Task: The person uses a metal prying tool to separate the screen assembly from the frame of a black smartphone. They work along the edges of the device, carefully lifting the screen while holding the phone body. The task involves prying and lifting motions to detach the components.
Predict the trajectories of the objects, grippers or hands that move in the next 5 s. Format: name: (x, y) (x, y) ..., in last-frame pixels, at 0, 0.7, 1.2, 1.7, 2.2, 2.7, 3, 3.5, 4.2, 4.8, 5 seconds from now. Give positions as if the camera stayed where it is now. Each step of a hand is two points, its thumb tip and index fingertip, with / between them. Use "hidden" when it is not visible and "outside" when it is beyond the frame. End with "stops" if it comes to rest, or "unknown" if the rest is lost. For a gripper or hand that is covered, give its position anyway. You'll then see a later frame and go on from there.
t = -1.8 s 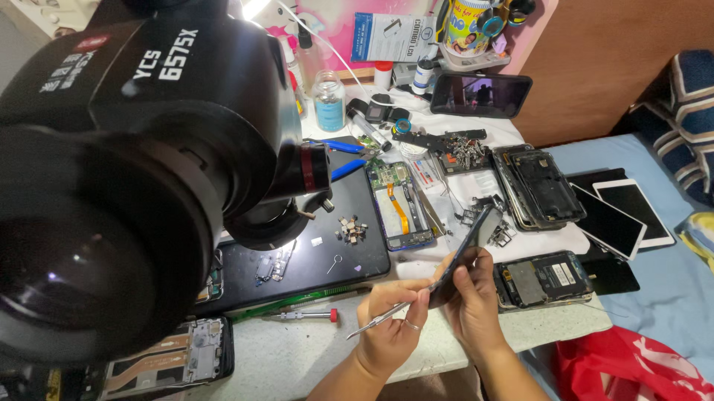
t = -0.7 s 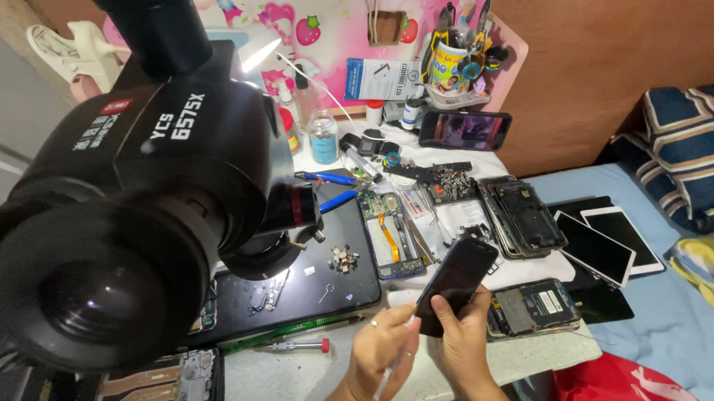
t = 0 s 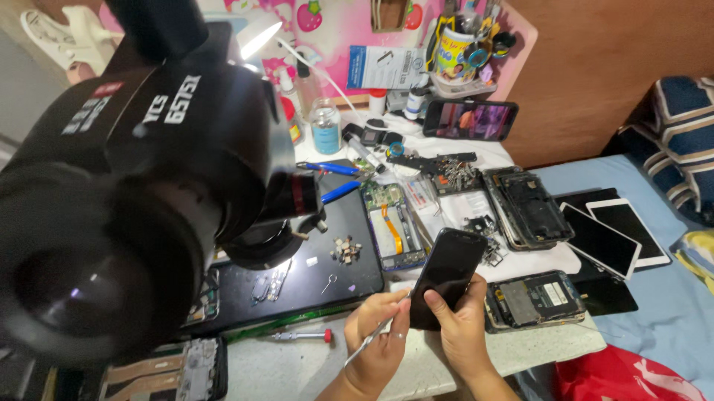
black smartphone: (446, 278) (429, 281) (425, 283) (420, 293) (417, 295) (424, 284) (438, 274) (454, 267) stops
slim silver prying tool: (371, 335) (350, 314) (351, 313) (341, 307) (332, 302) (351, 307) (364, 320) (366, 322) (369, 323) (376, 330) (372, 322)
left hand: (409, 304)/(392, 305) (393, 292)/(376, 294) (389, 289)/(374, 290) (377, 281)/(361, 284) (369, 279)/(354, 279) (387, 280)/(371, 284) (402, 294)/(386, 300) (404, 301)/(390, 305) (407, 303)/(394, 308) stops
right hand: (430, 292)/(453, 273) (416, 295)/(440, 264) (398, 305)/(434, 276) (395, 316)/(430, 280) (391, 319)/(433, 283) (402, 303)/(435, 273) (423, 283)/(448, 264) (453, 277)/(461, 267) stops

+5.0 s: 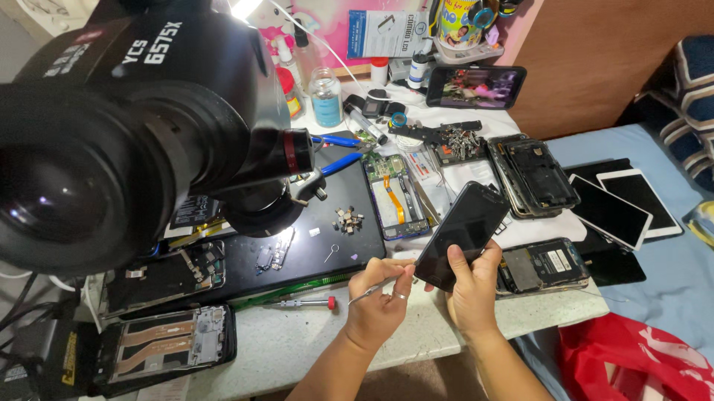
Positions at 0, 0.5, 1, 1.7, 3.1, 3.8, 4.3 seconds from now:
black smartphone: (462, 236) (464, 236) (470, 242) (470, 251) (466, 245) (468, 236) (463, 234)
slim silver prying tool: (375, 288) (388, 310) (381, 359) hidden (321, 322) stops
ribbed metal prying knife: (310, 287) (310, 287) (310, 287) (310, 287) (284, 301) (316, 258) (353, 264)
left hand: (412, 271)/(398, 273) (412, 274)/(408, 281) (393, 325)/(392, 322) (322, 308)/(316, 312) (298, 276)/(286, 263) (347, 266)/(323, 250) (401, 258)/(385, 253)
right hand: (455, 247)/(469, 235) (453, 247)/(473, 234) (458, 260)/(479, 238) (465, 264)/(473, 236) (461, 262)/(472, 237) (456, 252)/(476, 234) (454, 249)/(476, 230)

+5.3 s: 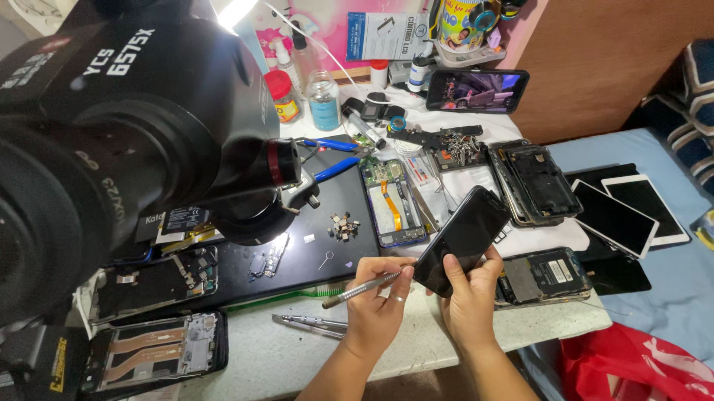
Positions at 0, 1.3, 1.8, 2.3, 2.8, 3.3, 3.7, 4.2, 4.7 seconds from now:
black smartphone: (461, 242) (454, 247) (448, 251) (449, 251) (450, 250) (444, 251) (453, 247) stops
ribbed metal prying knife: (364, 288) (361, 291) (356, 296) (359, 313) (361, 309) (350, 283) (360, 307) (363, 311) (362, 315)
right hand: (450, 256)/(474, 236) (437, 267)/(473, 238) (425, 272)/(463, 241) (422, 275)/(458, 242) (418, 274)/(464, 244) (421, 272)/(458, 241) (428, 267)/(463, 242) (427, 270)/(463, 241) (422, 272)/(463, 244)

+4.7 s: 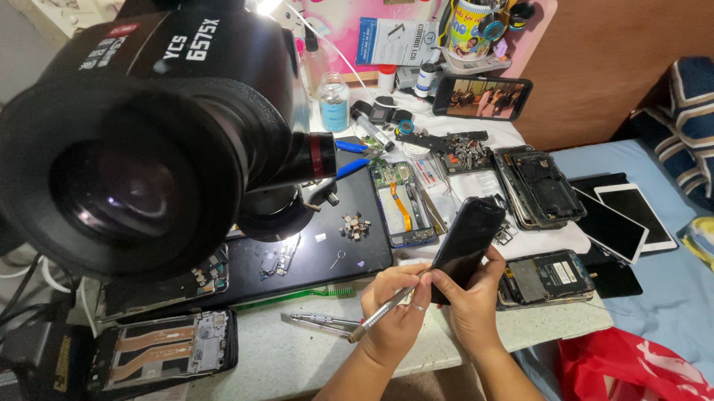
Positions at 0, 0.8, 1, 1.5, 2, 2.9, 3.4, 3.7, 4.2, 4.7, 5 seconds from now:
black smartphone: (464, 250) (457, 252) (456, 253) (456, 254) (451, 256) (422, 260) (451, 257) (432, 292) (452, 299) (460, 293) (457, 293)
ribbed metal prying knife: (382, 312) (363, 281) (364, 280) (367, 287) (368, 299) (356, 300) (321, 327) (306, 313) hidden hidden hidden
left hand: (428, 278)/(410, 277) (417, 272)/(401, 269) (417, 272)/(402, 269) (419, 275)/(401, 273) (425, 280)/(407, 277) (407, 279)/(387, 277) (370, 341)/(358, 337) (357, 321)/(344, 317) (445, 349)/(437, 354) (463, 366)/(450, 368) (460, 362)/(442, 369)
right hand: (435, 272)/(474, 245) (434, 275)/(467, 242) (435, 277)/(467, 242) (438, 279)/(464, 241) (441, 282)/(460, 239) (434, 288)/(443, 247) (501, 263)/(488, 252) (470, 275)/(463, 267) (489, 283)/(470, 253) (510, 255)/(476, 216) (505, 255)/(479, 216)

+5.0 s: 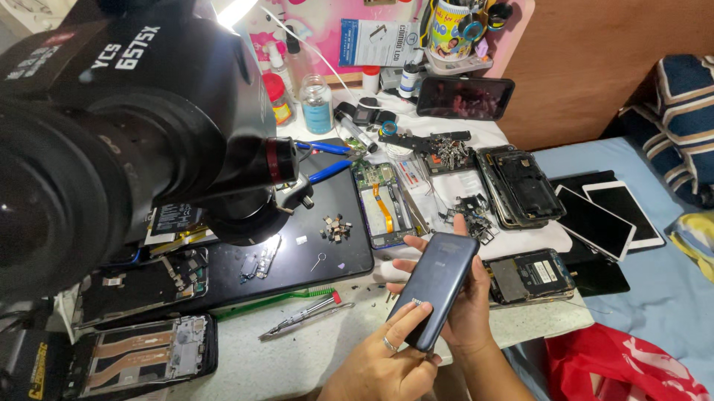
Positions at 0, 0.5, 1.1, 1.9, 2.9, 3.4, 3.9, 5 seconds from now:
black smartphone: (433, 291) (434, 290) (441, 290) (413, 267) (421, 260) (421, 260) (418, 261) (411, 265)
ribbed metal prying knife: hidden hidden (396, 383) (335, 231) (330, 273) (336, 276) (325, 266) (333, 212)
left hand: (434, 360)/(416, 366) (432, 363)/(417, 369) (434, 345)/(423, 346) (387, 225)/(371, 221) (386, 237)/(376, 236) (391, 240)/(378, 237) (381, 237)/(373, 235) (373, 226)/(354, 209)
right hand: (479, 253)/(457, 215) (482, 256)/(452, 217) (488, 261)/(452, 244) (453, 233)/(398, 238) (469, 238)/(395, 242) (467, 239)/(394, 242) (462, 244)/(394, 246) (453, 252)/(387, 239)

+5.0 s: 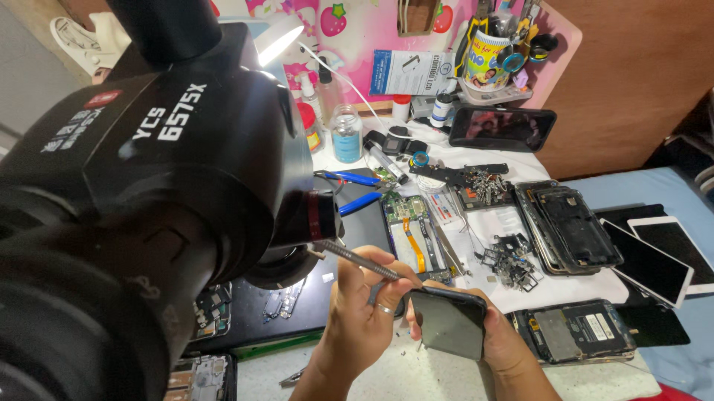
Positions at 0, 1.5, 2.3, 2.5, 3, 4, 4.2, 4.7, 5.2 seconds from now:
black smartphone: (448, 322) (454, 341) (454, 339) (455, 344) (456, 349) (455, 345) (455, 346) (455, 350) (455, 352)
ribbed metal prying knife: (363, 262) (343, 292) outside (357, 320) (372, 274) (336, 307) (347, 289) (338, 327) (358, 296)
left hand: (407, 280)/(386, 260) (402, 312)/(378, 298) (422, 340)/(406, 362) (406, 329)/(391, 317) (413, 320)/(390, 285) (400, 325)/(378, 311) (404, 319)/(377, 297) (402, 331)/(383, 321) (403, 326)/(387, 302)
right hand: (500, 313)/(420, 287) (505, 337)/(417, 310) (496, 335)/(422, 306) (506, 349)/(425, 337) (509, 351)/(433, 334) (507, 346)/(429, 339) (506, 344)/(430, 335) (505, 343)/(430, 338) (508, 353)/(424, 331)

